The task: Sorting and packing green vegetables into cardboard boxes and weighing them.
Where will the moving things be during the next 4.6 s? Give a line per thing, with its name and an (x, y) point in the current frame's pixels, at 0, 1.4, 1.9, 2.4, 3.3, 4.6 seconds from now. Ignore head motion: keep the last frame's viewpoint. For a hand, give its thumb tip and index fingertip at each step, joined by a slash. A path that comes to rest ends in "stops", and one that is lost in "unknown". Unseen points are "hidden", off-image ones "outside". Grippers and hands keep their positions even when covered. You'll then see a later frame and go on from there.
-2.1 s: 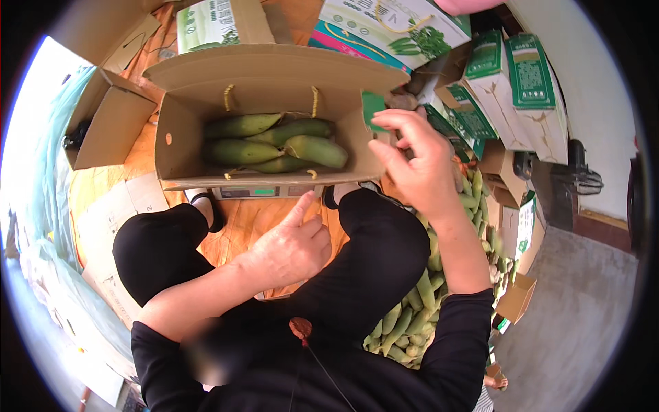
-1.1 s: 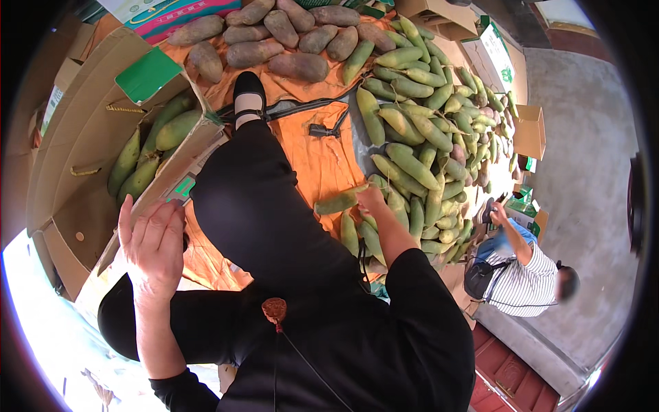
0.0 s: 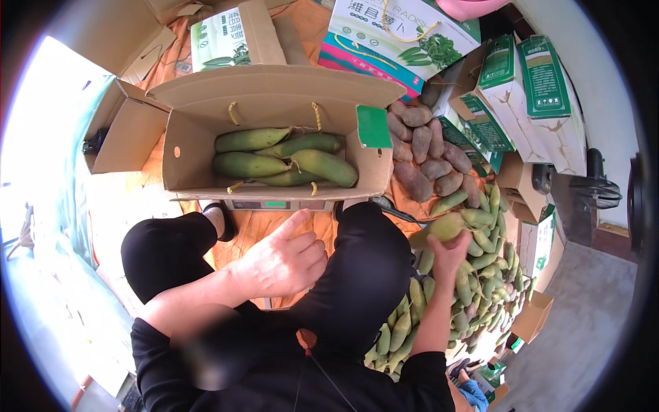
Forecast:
green radish: (438, 231) (313, 135) stops
green radish: hidden hidden (392, 312) (365, 334) (475, 195) (249, 145)
left hand: (305, 266)/(314, 257) (296, 240)/(302, 234) (292, 224)/(302, 217) (305, 249)/(313, 246) (291, 257)/(284, 253) (290, 241)/(287, 233)
right hand: (431, 237)/(454, 225) (433, 226)/(440, 216) (392, 301)/(395, 300) (359, 343)/(376, 336) (456, 229)/(487, 185) (440, 197)/(445, 180)

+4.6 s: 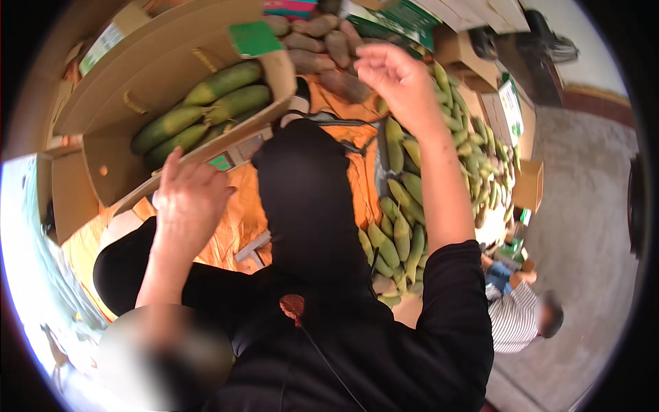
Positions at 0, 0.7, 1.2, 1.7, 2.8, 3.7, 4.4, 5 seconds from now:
green radish: hidden (388, 213) (386, 210) (393, 212) (255, 77) (235, 108) stops
left hand: (228, 190)/(221, 183) (206, 170)/(207, 165) (185, 151)/(183, 150) (245, 210)/(231, 209) (235, 223)/(229, 222) (230, 216)/(214, 210) (209, 212)/(198, 210) (217, 211)/(206, 210)
right hand: (360, 75)/(359, 58) (389, 231)/(395, 227) (389, 232)/(399, 216) (393, 224)/(397, 225) (325, 18)/(295, 25) (376, 127)/(370, 122) (374, 204)/(372, 204) (376, 234)/(379, 227)

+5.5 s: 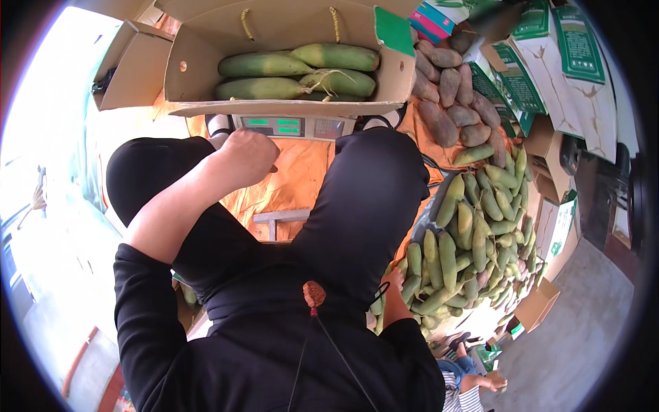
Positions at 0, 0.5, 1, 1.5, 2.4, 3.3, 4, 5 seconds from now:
cardboard box with green tab and yellow handles: (288, 54) (288, 54) (288, 54) (288, 54) (281, 46) (212, 50) (150, 249) hidden
green radish: (335, 57) (335, 57) (335, 57) (335, 57) (335, 57) (278, 37) hidden hidden
green radish: (265, 65) (265, 65) (265, 65) (265, 65) (265, 65) (208, 79) hidden hidden
green radish: (340, 82) (340, 82) (340, 82) (340, 82) (340, 82) (270, 67) hidden hidden
green radish: (398, 272) (411, 256) (423, 240) (440, 214) hidden hidden hidden hidden
left hand: (270, 172)/(260, 163) (272, 179)/(260, 168) (282, 171)/(269, 157) (305, 151)/(299, 142) (185, 65)/(189, 61) (149, 81)/(159, 79) (126, 279)/(129, 273) (74, 236)/(67, 232)
right hand: (376, 281)/(394, 270) (395, 260)/(410, 250) (411, 225)/(431, 210) (448, 172)/(447, 164) (394, 46)/(396, 56) outside (150, 220)/(159, 196) outside

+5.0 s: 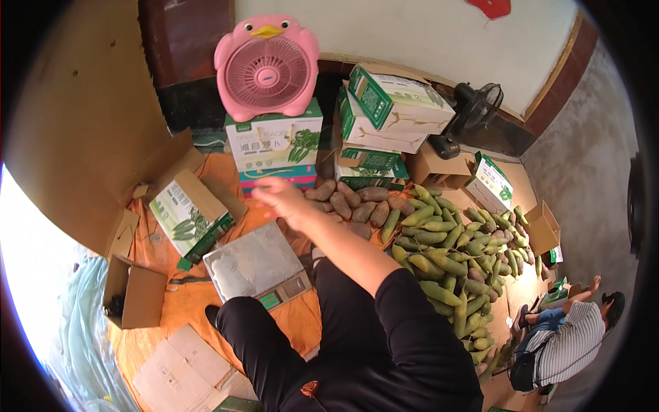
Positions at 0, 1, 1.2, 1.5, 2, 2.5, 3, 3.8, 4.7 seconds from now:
white and green printed cardboard box: (399, 100) (407, 99) (406, 98) (415, 110) (414, 178) (409, 174) (411, 187) (251, 217) (256, 241)
left hand: outside (202, 297)/(190, 283) (204, 291)/(198, 274) (215, 282)/(211, 264) (219, 289)/(214, 272) (230, 278)/(226, 257) (277, 266)/(277, 246) (258, 283)/(248, 256) (246, 291)/(238, 266)
right hand: (260, 191)/(261, 186) (395, 105)/(403, 125) (394, 116)/(407, 129) (399, 149)/(412, 151) (427, 188)/(438, 193) (423, 190)/(419, 185) (423, 210)/(423, 205) (256, 257)/(253, 254) (390, 257)/(389, 249)

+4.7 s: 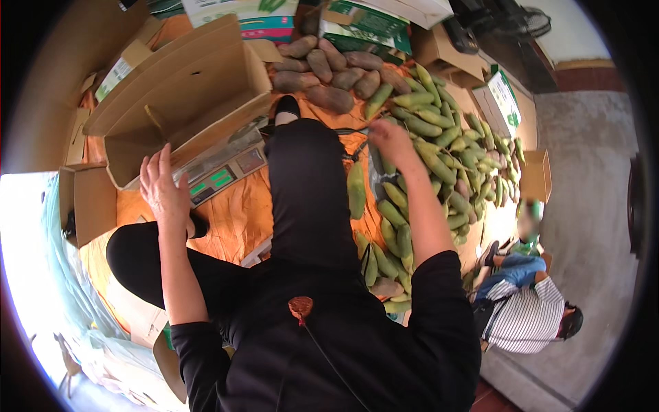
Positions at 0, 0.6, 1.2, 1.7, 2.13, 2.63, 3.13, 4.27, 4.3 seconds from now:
white and green printed cardboard box: (185, 108) (188, 105) (185, 114) (179, 117) (182, 117) (179, 120) (178, 116) stops
green radish: (356, 190) (356, 190) (363, 176) (359, 143) (351, 88) (165, 110) hidden hidden hidden
left hand: (180, 175)/(167, 144) (185, 157)/(180, 123) (187, 166)/(188, 161) (187, 169)/(188, 166) (188, 169)/(193, 165) (190, 166)/(195, 165) (184, 166)/(184, 167) (179, 164)/(174, 152) (178, 164)/(174, 152)
right hand: (371, 138)/(372, 127) (360, 221)/(365, 215) (359, 195)/(370, 184) (351, 186)/(361, 177) (353, 115)/(362, 84) (198, 123)/(177, 93) (204, 138)/(201, 127) (323, 218)/(325, 208) (321, 219)/(323, 208)

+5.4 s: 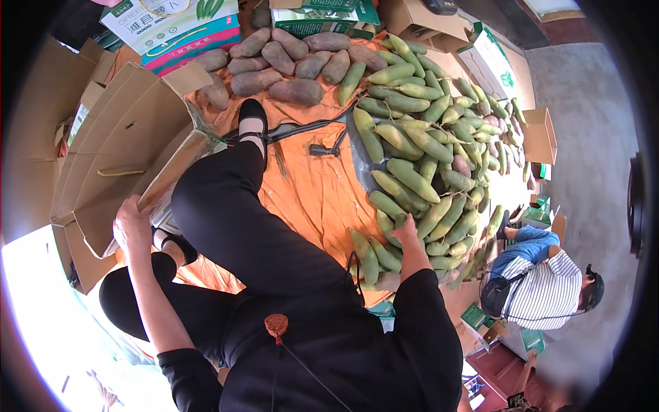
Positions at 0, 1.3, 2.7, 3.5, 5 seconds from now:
green radish: (390, 228) (266, 37) (178, 131) stops
green radish: hidden hidden (383, 238) (375, 220) (40, 220)
left hand: (143, 211)/(137, 201) (147, 207)/(149, 206) (146, 205)/(137, 192) (142, 207)/(134, 194) (151, 204)/(153, 202)
right hand: (390, 232)/(409, 211) (302, 47)/outside (283, 113)/(282, 98) (334, 208)/(337, 197) (166, 137)/(148, 104)

